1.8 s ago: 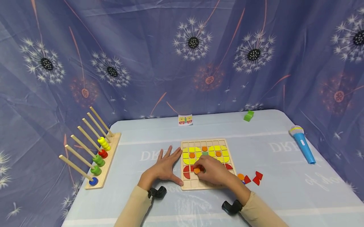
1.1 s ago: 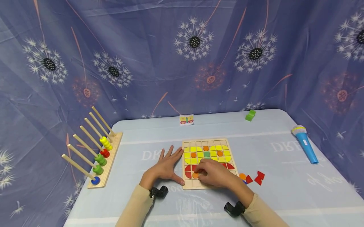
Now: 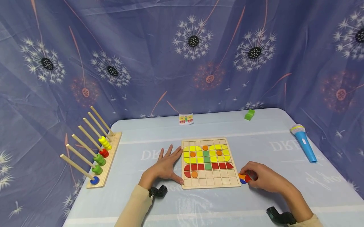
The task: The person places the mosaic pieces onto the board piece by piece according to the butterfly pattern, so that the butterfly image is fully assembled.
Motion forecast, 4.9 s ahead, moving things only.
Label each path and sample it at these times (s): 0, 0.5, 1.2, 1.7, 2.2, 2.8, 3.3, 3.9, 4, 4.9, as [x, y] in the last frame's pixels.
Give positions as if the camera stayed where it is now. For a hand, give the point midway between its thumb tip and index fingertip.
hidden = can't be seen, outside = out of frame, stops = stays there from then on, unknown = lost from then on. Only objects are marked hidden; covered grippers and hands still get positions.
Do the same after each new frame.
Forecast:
red quarter-circle mosaic piece: [247, 178] [248, 176] [249, 172] [235, 168] [227, 165] [222, 168] [217, 166] [212, 169] [209, 170] [201, 173]
right hand: [246, 180] [249, 175] [249, 176] [235, 171] [225, 168] [223, 170] [216, 169] [212, 172] [210, 173] [201, 175]

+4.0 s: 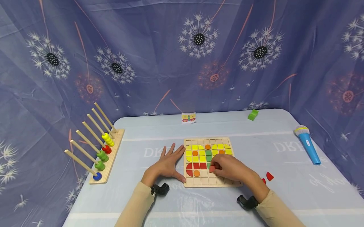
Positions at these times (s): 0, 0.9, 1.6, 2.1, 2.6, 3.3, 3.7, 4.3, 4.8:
red quarter-circle mosaic piece: [212, 169] [203, 172] stops
blue semicircle mosaic piece: [246, 182] [246, 182] [246, 182] [246, 182] [245, 181] [237, 172] [222, 171] [211, 170] [212, 171]
right hand: [213, 172] [203, 174] [218, 165] [245, 171] [247, 185] [239, 176] [223, 174] [212, 173] [232, 172]

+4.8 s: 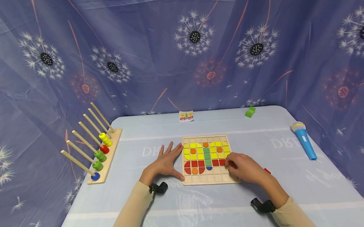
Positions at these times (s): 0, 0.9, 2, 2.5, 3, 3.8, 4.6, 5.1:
red quarter-circle mosaic piece: [259, 178] [259, 176] [252, 171] [237, 167] [220, 168] stops
orange round mosaic piece: [241, 170] [241, 170] [241, 170] hidden hidden hidden [241, 169] [233, 166]
right hand: [229, 170] [257, 179] [252, 174] [239, 171] [222, 172] [224, 170] [243, 172] [234, 169]

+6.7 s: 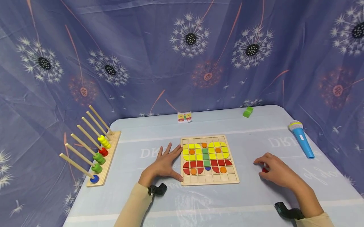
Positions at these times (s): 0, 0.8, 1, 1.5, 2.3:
red quarter-circle mosaic piece: [265, 170] [257, 170] [255, 169] [251, 170] [230, 168]
right hand: [258, 171] [258, 171] [257, 172] [250, 174] [231, 170]

